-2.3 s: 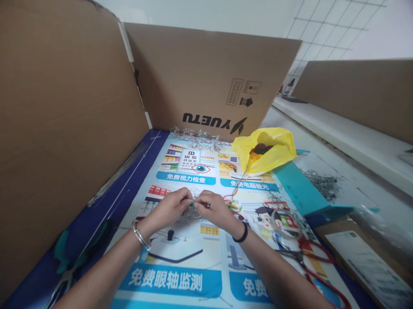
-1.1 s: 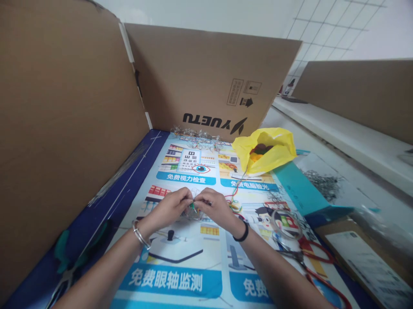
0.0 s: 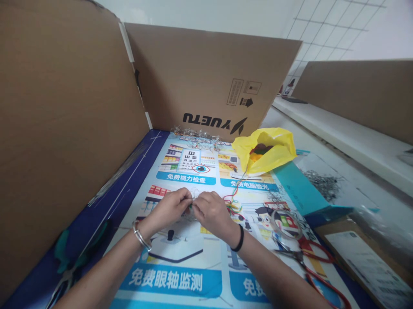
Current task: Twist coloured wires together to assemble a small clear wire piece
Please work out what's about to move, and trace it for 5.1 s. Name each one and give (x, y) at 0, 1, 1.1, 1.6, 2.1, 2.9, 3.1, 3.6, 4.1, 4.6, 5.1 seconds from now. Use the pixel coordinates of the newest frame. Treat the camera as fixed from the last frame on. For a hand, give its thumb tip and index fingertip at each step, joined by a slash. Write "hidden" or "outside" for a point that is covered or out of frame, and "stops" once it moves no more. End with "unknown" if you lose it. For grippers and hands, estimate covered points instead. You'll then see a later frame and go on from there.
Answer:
small clear and silver wire cluster with green tie: (191, 211) (192, 211) (192, 212) (192, 211) (192, 211) (193, 205) (193, 205) (183, 195) (189, 193) (196, 195) (197, 196)
left hand: (190, 200)/(190, 205) (188, 203)/(192, 210) (188, 203)/(191, 211) (187, 204)/(192, 208) (187, 205)/(192, 209) (183, 200)/(187, 202) (183, 200)/(186, 201) (172, 189)/(175, 192) (183, 192)/(182, 195) (190, 198)/(191, 202) (194, 205)/(195, 208)
right hand: (194, 204)/(195, 210) (200, 205)/(198, 208) (199, 205)/(198, 209) (198, 205)/(196, 208) (198, 205)/(197, 208) (203, 207)/(200, 210) (203, 208)/(200, 211) (207, 204)/(204, 206) (202, 197)/(199, 201) (196, 204)/(196, 205) (199, 204)/(198, 207)

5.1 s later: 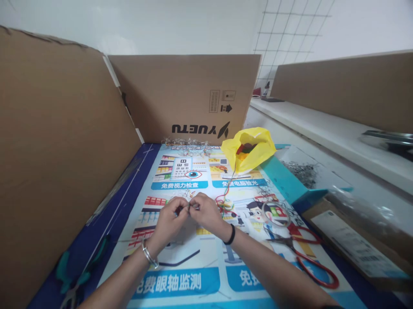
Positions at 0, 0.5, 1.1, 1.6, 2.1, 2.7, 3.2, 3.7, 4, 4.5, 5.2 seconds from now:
left hand: (186, 208)/(187, 212) (180, 205)/(183, 204) (184, 204)/(186, 199) (183, 203)/(184, 195) (180, 203)/(184, 196) (179, 205)/(184, 202) (179, 207)/(185, 205) (180, 206)/(185, 204) (181, 207)/(185, 205) (179, 206)/(183, 207) (178, 203)/(179, 205)
right hand: (192, 208)/(191, 210) (197, 205)/(195, 207) (216, 187)/(215, 190) (231, 199)/(227, 199) (235, 193)/(233, 195) (232, 185)/(231, 186) (234, 182)/(232, 182) (229, 184)/(230, 186) (228, 188)/(228, 189) (229, 192)/(227, 195) (228, 191)/(226, 194)

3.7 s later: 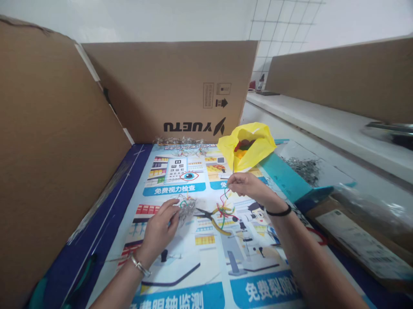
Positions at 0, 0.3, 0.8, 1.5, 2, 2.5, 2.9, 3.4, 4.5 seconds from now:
left hand: (176, 214)/(181, 211) (177, 215)/(182, 212) (175, 215)/(179, 215) (174, 211)/(174, 213) stops
right hand: (229, 188)/(230, 189) (228, 191)/(228, 192) (229, 195)/(227, 198) (228, 194)/(226, 197) (228, 195)/(225, 198) (227, 195)/(225, 199) (226, 196)/(225, 199) (226, 196)/(226, 200) (223, 199)/(223, 203)

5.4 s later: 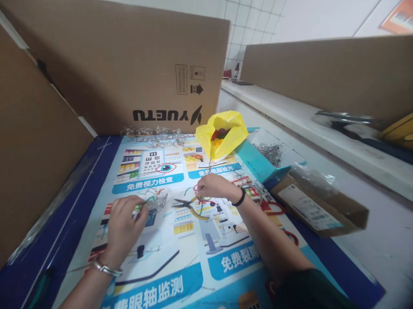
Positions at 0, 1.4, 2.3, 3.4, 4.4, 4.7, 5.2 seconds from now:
small clear and silver wire cluster with green tie: (156, 201) (157, 201) (158, 204) (163, 207) (165, 207) (165, 206) (168, 210)
tangle of red, green and yellow wires: (201, 197) (190, 195) stops
left hand: (147, 203)/(146, 204) (146, 204)/(145, 204) (145, 207)/(148, 206) (149, 210)/(159, 206) (153, 210)/(157, 213) (152, 207)/(155, 206) (155, 211)/(160, 210)
right hand: (202, 192)/(202, 194) (198, 184)/(194, 183) (168, 215)/(161, 216) (174, 206)/(167, 209) (180, 205)/(172, 207) (181, 200)/(171, 204) (179, 209)/(182, 210)

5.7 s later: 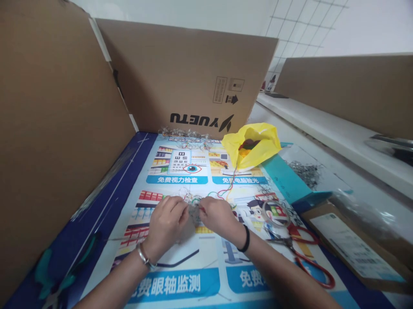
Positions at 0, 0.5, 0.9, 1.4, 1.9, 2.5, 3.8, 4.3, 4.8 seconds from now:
small clear and silver wire cluster with green tie: (194, 209) (191, 193) (191, 195) (190, 195) (189, 196) stops
right hand: (204, 209)/(203, 211) (198, 203)/(193, 204) (194, 207)/(190, 209) (194, 209)/(191, 211) (194, 210)/(190, 210) (195, 203)/(191, 206) (193, 202)/(191, 204) (194, 203)/(195, 206) (194, 205)/(195, 209)

